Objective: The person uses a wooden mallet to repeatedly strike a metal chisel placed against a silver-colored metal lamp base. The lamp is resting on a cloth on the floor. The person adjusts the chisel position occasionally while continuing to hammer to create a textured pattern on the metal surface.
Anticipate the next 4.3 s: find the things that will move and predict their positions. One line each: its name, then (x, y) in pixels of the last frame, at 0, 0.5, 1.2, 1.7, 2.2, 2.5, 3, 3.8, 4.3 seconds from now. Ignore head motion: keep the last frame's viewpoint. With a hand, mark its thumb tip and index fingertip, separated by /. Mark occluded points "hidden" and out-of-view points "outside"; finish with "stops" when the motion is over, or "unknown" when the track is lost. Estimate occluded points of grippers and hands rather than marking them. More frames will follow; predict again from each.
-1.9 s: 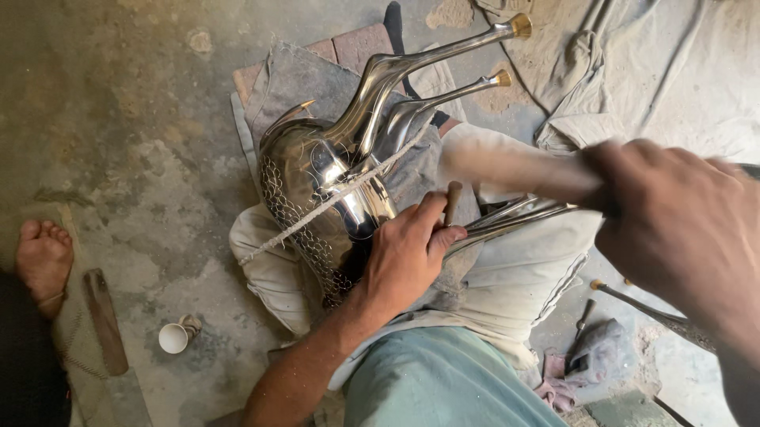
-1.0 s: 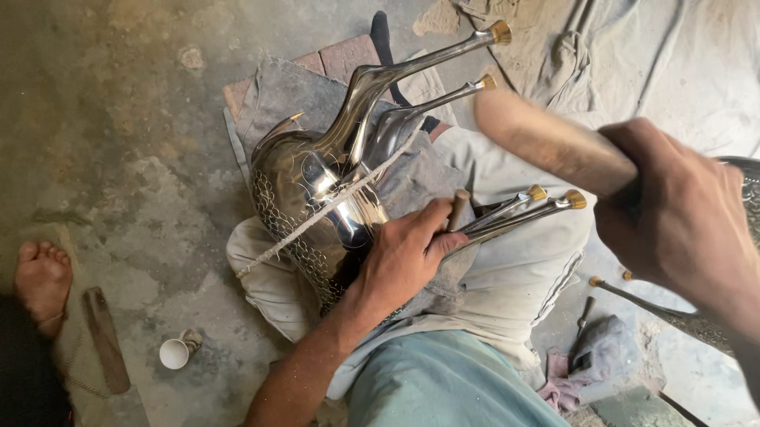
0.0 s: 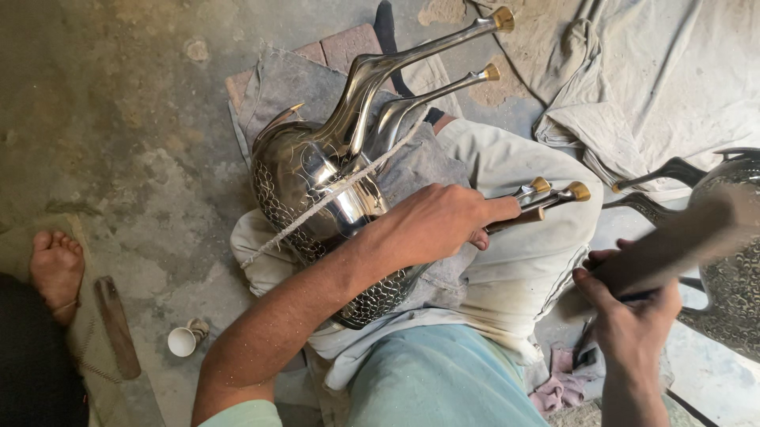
wooden mallet stick: (653, 259) (610, 233) (575, 143) (614, 210) (614, 263) (635, 258) (603, 217) (607, 198) (632, 263)
metal chisel: (501, 223) (489, 219) (436, 203) (476, 216) (503, 228) (506, 230) (480, 217) (466, 214) (507, 227)
left hand: (483, 232)/(513, 209) (482, 231)/(493, 206) (457, 221)/(434, 205) (481, 242)/(478, 211) (492, 235)/(510, 216) (488, 231)/(515, 218) (484, 236)/(481, 205) (479, 230)/(464, 204) (501, 247)/(513, 213)
right hand: (583, 274)/(624, 246) (605, 250)/(615, 214) (613, 172)/(602, 140) (643, 232)/(635, 185) (614, 277)/(629, 248) (605, 267)/(626, 257) (627, 234)/(624, 200) (636, 212)/(623, 175) (637, 275)/(641, 251)

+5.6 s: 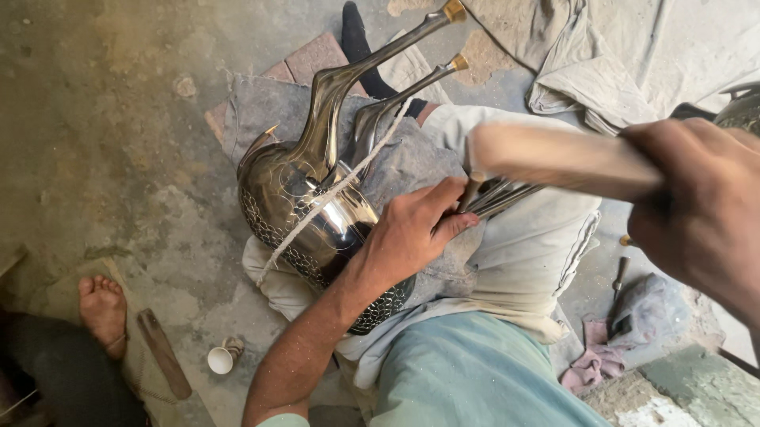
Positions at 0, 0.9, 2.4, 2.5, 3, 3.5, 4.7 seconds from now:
wooden mallet stick: (606, 167) (675, 209) (399, 184) (430, 183) (458, 195) (638, 182) (558, 227)
metal chisel: (464, 203) (507, 209) (375, 246) (377, 246) (383, 228) (390, 209) (446, 227)
left hand: (478, 224)/(467, 190) (501, 227)/(511, 195) (408, 245)/(394, 245) (407, 245)/(391, 243) (420, 252)/(403, 244) (411, 221)/(395, 194) (414, 228)/(458, 207)
right hand: (650, 205)/(634, 153) (668, 235)/(678, 212) (443, 183)/(399, 144) (459, 166)/(416, 137) (522, 197)/(455, 157) (611, 213)/(641, 179) (563, 245)/(586, 209)

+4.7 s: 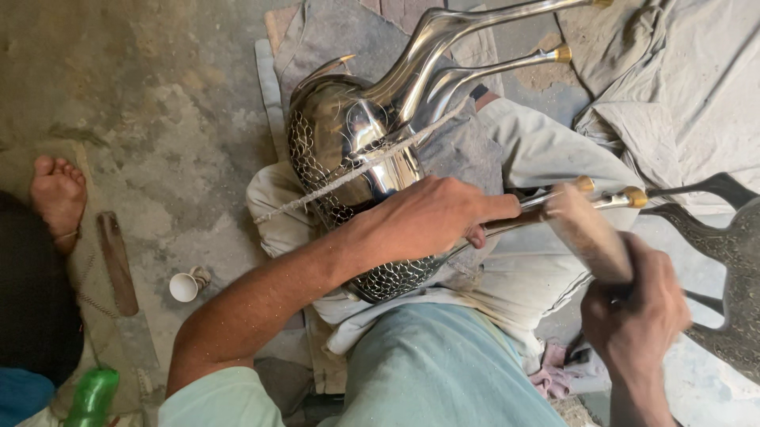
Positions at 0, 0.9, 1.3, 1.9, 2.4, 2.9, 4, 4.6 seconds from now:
wooden mallet stick: (606, 255) (627, 217) (623, 183) (573, 161) (575, 209) (612, 239) (644, 200) (621, 200)
metal chisel: (505, 223) (478, 207) (460, 204) (442, 208) (434, 235) (412, 242) (498, 213) (491, 211)
left hand: (468, 214)/(525, 207) (472, 226)/(485, 194) (460, 224)/(455, 197) (457, 231)/(437, 205) (444, 259)/(431, 246) (435, 244)/(416, 240) (488, 229)/(489, 208) (478, 216)/(494, 194)
right hand: (602, 273)/(645, 246) (614, 242)/(643, 202) (631, 213)/(639, 168) (610, 175)/(590, 125) (601, 248)/(573, 184) (663, 273)/(633, 207) (677, 237)/(655, 184) (653, 220)/(663, 175)

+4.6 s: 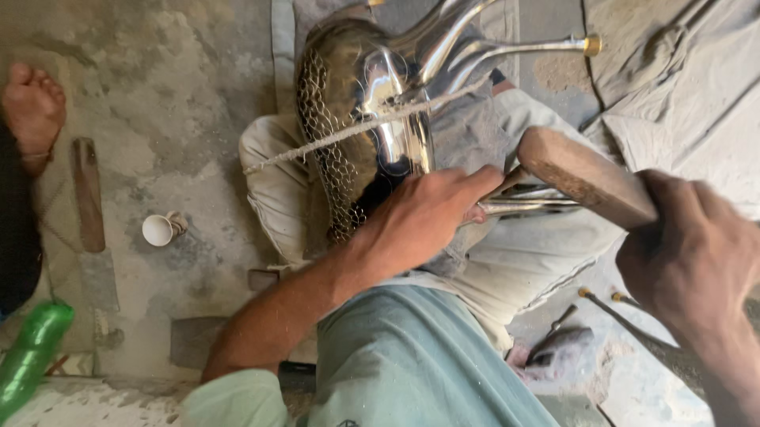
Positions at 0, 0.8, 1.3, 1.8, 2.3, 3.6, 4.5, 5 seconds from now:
wooden mallet stick: (623, 199) (676, 202) (578, 174) (503, 238) (484, 222) (668, 303) (621, 163) (547, 166)
metal chisel: (493, 192) (494, 191) (432, 202) hidden hidden (523, 233) (459, 182) (478, 186)
left hand: (478, 195)/(500, 174) (477, 208)/(491, 184) (450, 215)/(433, 201) (440, 235)/(420, 216) (437, 225)/(423, 209) (500, 221)/(539, 224) (465, 207)/(463, 168) (444, 211)/(432, 199)
right hand: (651, 224)/(671, 179) (663, 232)/(654, 193) (622, 187)/(603, 141) (575, 226)/(529, 176) (540, 214)/(491, 152) (583, 293)/(630, 276) (624, 196)/(635, 140) (586, 197)/(595, 93)

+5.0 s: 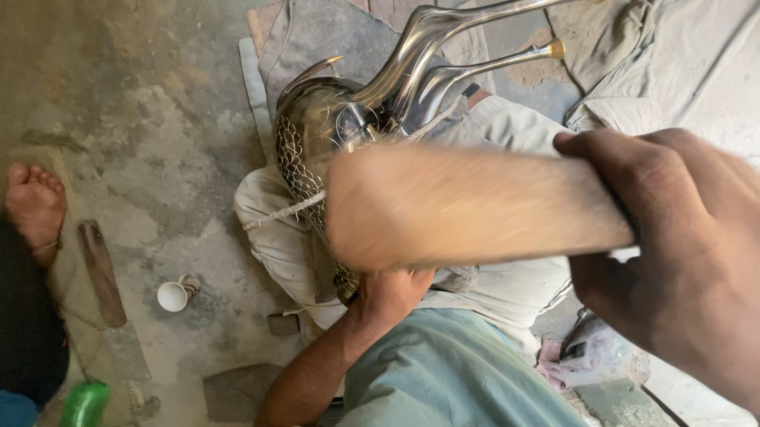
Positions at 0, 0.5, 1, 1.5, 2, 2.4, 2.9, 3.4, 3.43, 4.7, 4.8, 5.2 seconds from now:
wooden mallet stick: (534, 205) (637, 239) (583, 268) (611, 138) (548, 267) (583, 255) (599, 242) (553, 299) (555, 294) (571, 176) (575, 172) (621, 228)
metal chisel: (473, 216) (494, 218) (525, 245) (456, 212) (460, 208) (463, 204) (502, 225) (524, 284) (521, 283) (446, 208) (446, 212) (488, 222)
left hand: (444, 243)/(431, 233) (499, 242)/(502, 210) (492, 237)/(533, 232) (474, 230)/(460, 199) (446, 250)/(438, 246) (476, 228)/(463, 189) (489, 246)/(510, 213) (493, 258)/(526, 266) (493, 257)/(527, 263) (463, 226)/(442, 205) (463, 230)/(441, 211) (478, 238)/(496, 211)
right hand: (579, 228)/(566, 133) (590, 265)/(628, 263) (567, 279)/(595, 271) (641, 187)/(646, 147) (622, 267)/(622, 203) (564, 275)/(598, 255) (576, 263)/(602, 244) (534, 290)/(565, 283) (536, 290)/(568, 283) (617, 188)/(600, 134) (618, 196)/(604, 133) (639, 245)/(652, 207)

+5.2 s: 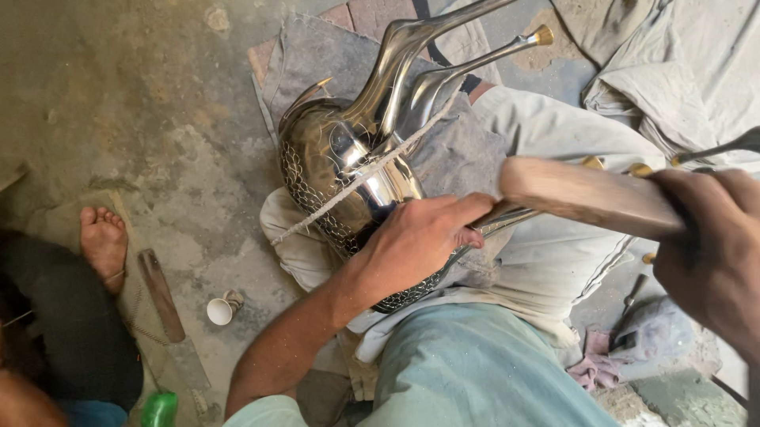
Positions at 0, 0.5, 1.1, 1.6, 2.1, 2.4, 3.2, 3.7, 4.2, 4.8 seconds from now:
wooden mallet stick: (635, 206) (676, 301) (649, 197) (527, 136) (617, 192) (595, 280) (583, 177) (440, 241) (473, 213) (635, 215)
metal chisel: (487, 216) (518, 257) (451, 198) (412, 219) (470, 219) (510, 261) (413, 220) hidden hidden (485, 232)
left hand: (479, 233)/(493, 204) (481, 248)/(520, 246) (465, 224)/(446, 197) (443, 231)/(420, 228) (470, 238)/(469, 212) (472, 251)/(509, 247) (435, 231)/(419, 219) (439, 249)/(423, 248) (442, 250)/(425, 241) (466, 243)/(482, 223)
right hand: (658, 223)/(665, 181) (600, 286)/(638, 264) (649, 216)/(644, 185) (531, 136)/(501, 104) (643, 210)/(632, 162) (590, 284)/(618, 263) (611, 199)/(608, 163) (417, 225)/(392, 196) (543, 210)/(492, 158) (639, 221)/(644, 184)

